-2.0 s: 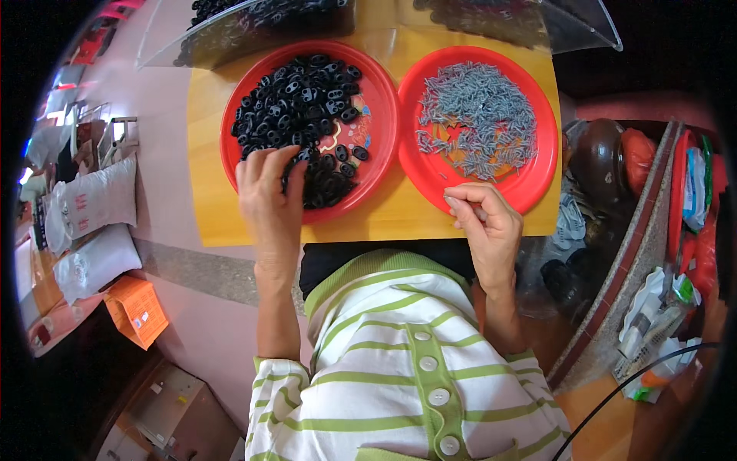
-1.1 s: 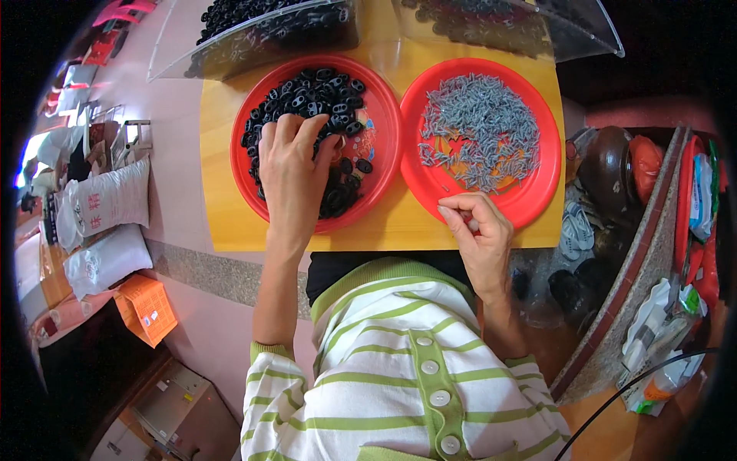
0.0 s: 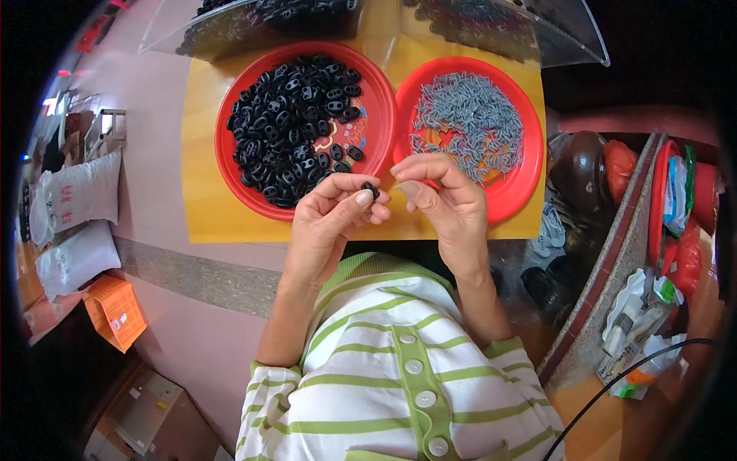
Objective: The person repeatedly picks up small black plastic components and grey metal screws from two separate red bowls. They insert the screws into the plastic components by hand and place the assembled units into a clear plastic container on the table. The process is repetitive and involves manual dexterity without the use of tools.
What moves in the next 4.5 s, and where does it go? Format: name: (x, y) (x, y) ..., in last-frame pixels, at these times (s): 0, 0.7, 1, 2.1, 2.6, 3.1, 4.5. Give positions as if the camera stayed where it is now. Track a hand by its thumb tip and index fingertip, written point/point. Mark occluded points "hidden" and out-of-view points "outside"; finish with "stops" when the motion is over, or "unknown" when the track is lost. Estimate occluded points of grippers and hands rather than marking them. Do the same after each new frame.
small black plastic insert: (370, 190) (369, 190) (369, 187) (355, 198) (372, 214) (361, 209) (357, 185)
small grey metal screw: (393, 176) (377, 185) (376, 183) (361, 198) (383, 215) (372, 209) (365, 186)
black oval plastic housing: (355, 152) (355, 152) (355, 152) (355, 152) (351, 156) (346, 161) (376, 181)
left hand: (361, 193)/(371, 184) (361, 192)/(366, 189) (359, 191)/(368, 184) (353, 204)/(360, 197) (369, 220)/(369, 213) (362, 216)/(363, 209) (359, 191)/(360, 189)
right hand: (406, 188)/(403, 178) (387, 182)/(380, 174) (386, 181)/(381, 175) (373, 198)/(367, 195) (360, 160)/(359, 150) (355, 171)/(352, 160) (391, 184)/(380, 169)

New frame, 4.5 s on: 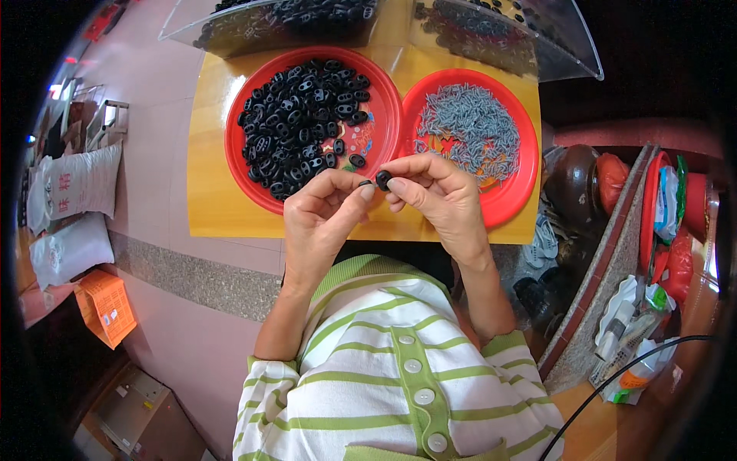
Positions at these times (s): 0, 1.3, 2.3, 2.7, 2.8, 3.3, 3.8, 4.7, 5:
small black plastic insert: (365, 183) (373, 177) (370, 167) (370, 172) (375, 176) (390, 187) (389, 190) (379, 180) (375, 177)
black oval plastic housing: (383, 180) (382, 171) (376, 163) (378, 172) (383, 177) (398, 187) (395, 188) (385, 178) (381, 177)
left hand: (367, 188)/(367, 187) (365, 182)/(375, 175) (364, 167)/(374, 165) (356, 173)/(367, 174) (364, 176)/(375, 174) (380, 195)/(382, 193) (381, 194)/(383, 193) (373, 184)/(376, 185) (365, 174)/(369, 178)
right hand: (398, 183)/(388, 168) (398, 176)/(390, 162) (389, 173)/(387, 151) (382, 193)/(388, 160) (387, 195)/(393, 164) (404, 195)/(402, 176) (402, 191)/(402, 182) (395, 185)/(389, 173) (381, 196)/(385, 165)

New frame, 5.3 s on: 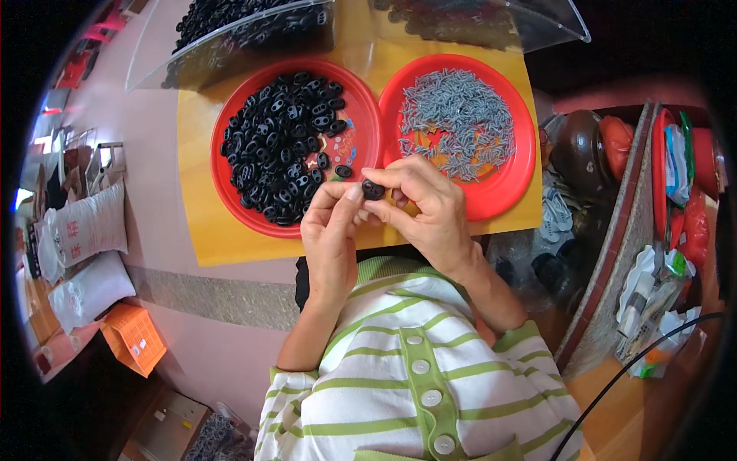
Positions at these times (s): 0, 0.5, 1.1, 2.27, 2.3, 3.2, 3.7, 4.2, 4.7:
black oval plastic housing: (373, 189) (376, 195) (384, 216) hidden hidden hidden hidden hidden hidden
small black plastic insert: hidden hidden hidden hidden hidden hidden (379, 214) (395, 216) (399, 209)
left hand: (352, 190)/(359, 190) (361, 200)/(360, 181) (370, 221)/(372, 207) (329, 192)/(325, 167) (331, 191)/(326, 165) (332, 187)/(327, 176) (377, 219)/(372, 208) (390, 219)/(393, 213) (392, 215)/(396, 206)
right hand: (376, 207)/(375, 174) (379, 213)/(387, 187) (382, 231)/(393, 209) (460, 104)/(460, 85) (456, 113)/(455, 95) (440, 162)/(442, 153) (431, 164)/(429, 160) (449, 163)/(446, 153) (434, 163)/(440, 157)

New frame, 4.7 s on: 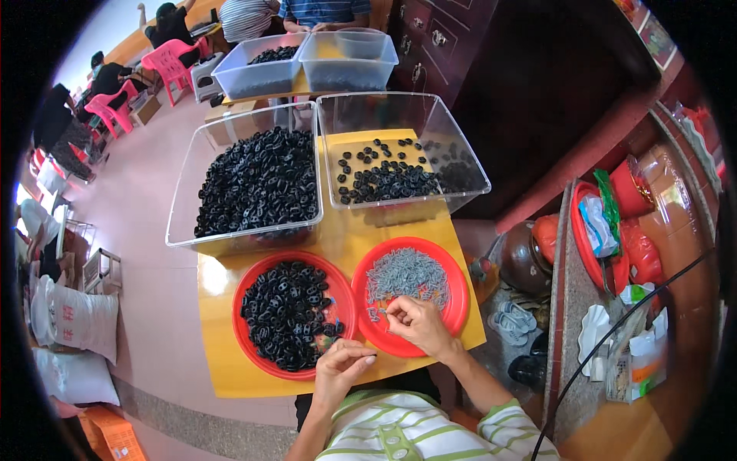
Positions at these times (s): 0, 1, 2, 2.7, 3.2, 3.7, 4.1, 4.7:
small black plastic insert: (372, 355) (335, 329) (333, 362) (326, 364) (325, 364) (335, 346) stops
small grey metal screw: (386, 312) (340, 327) (337, 362) (332, 364) (332, 364) (341, 347) stops
black oval plastic housing: hidden hidden hidden (331, 332) (328, 326) (346, 341) (360, 336) (352, 342)
left hand: (368, 359)/(370, 353) (331, 333)/(334, 329) (330, 365)/(333, 361) (324, 367)/(325, 365) (323, 368)/(325, 365) (333, 351)/(335, 345) (337, 346)/(338, 341) (339, 352)/(340, 349)
right hand: (391, 321)/(395, 316) (349, 325)/(348, 322) (344, 359)/(341, 358) (336, 338)/(336, 329) (337, 332)/(335, 326) (355, 345)/(350, 337) (364, 341)/(362, 328) (359, 349)/(355, 334)

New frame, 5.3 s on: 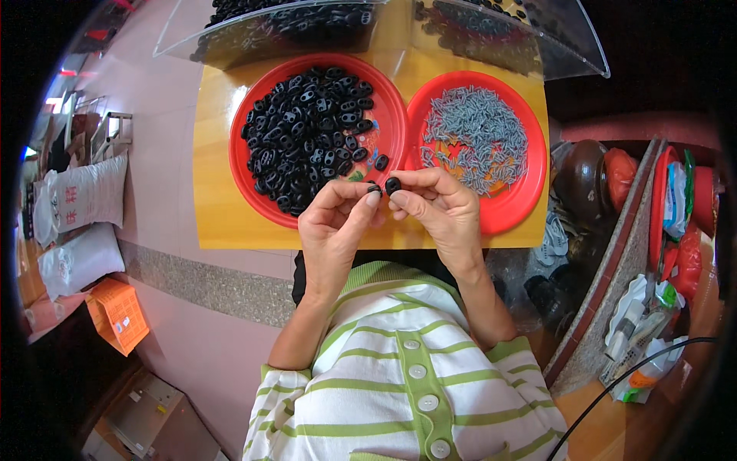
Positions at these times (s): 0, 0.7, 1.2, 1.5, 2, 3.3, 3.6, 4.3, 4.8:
black oval plastic housing: (393, 186) (395, 185) (388, 180) (386, 180) (386, 184) (381, 225) (387, 223) (500, 78) hidden
left hand: (374, 197)/(374, 191) (380, 196)/(380, 190) (381, 194)/(384, 188) (371, 188)/(378, 188) (358, 187)/(369, 176) (370, 239)/(367, 216) (371, 235)/(375, 215) (291, 206)/(292, 185) (316, 168)/(310, 153)
right hand: (401, 199)/(398, 174) (408, 190)/(400, 174) (401, 188)/(394, 176) (397, 193)/(395, 168) (389, 204)/(397, 174) (374, 251)/(384, 212) (381, 245)/(390, 213) (503, 92)/(505, 75) (560, 34)/(565, 21)

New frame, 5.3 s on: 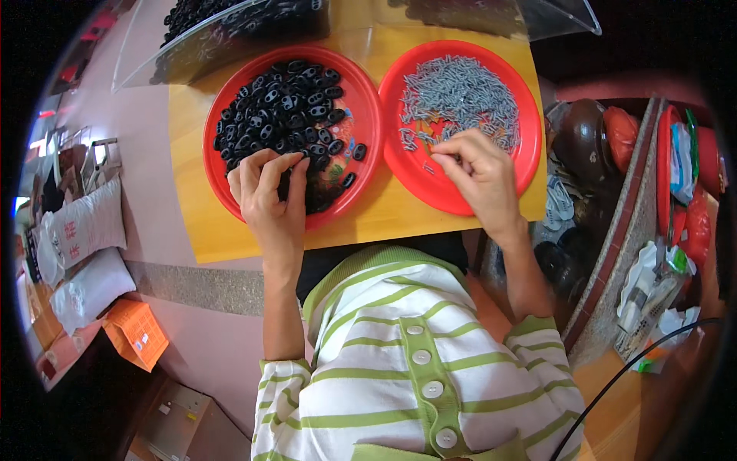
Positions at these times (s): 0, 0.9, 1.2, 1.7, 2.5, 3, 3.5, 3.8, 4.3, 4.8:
small black plastic insert: hidden (403, 234) (399, 236) (392, 225) (392, 222) (385, 207) (383, 203) (380, 202) (374, 201) (364, 206)
small grey metal screw: hidden hidden hidden hidden hidden (429, 173) (394, 201) (389, 201) (382, 202) (371, 209)
left hand: (304, 165)/(296, 159) (400, 243)/(402, 226) (397, 242)/(399, 229) (392, 231)/(392, 223) (385, 226)/(392, 218) (378, 215)/(384, 197) (375, 211)/(384, 201) (371, 208)/(380, 199) (368, 208)/(379, 202) (360, 213)/(370, 209)
right hand: (443, 157)/(443, 152) (432, 166)/(434, 161) (426, 156)/(431, 152) (431, 158)/(436, 152) (427, 156)/(432, 151) (439, 181)/(434, 168) (403, 203)/(398, 193) (398, 204)/(394, 197) (392, 207)/(387, 198) (381, 211)/(377, 203)

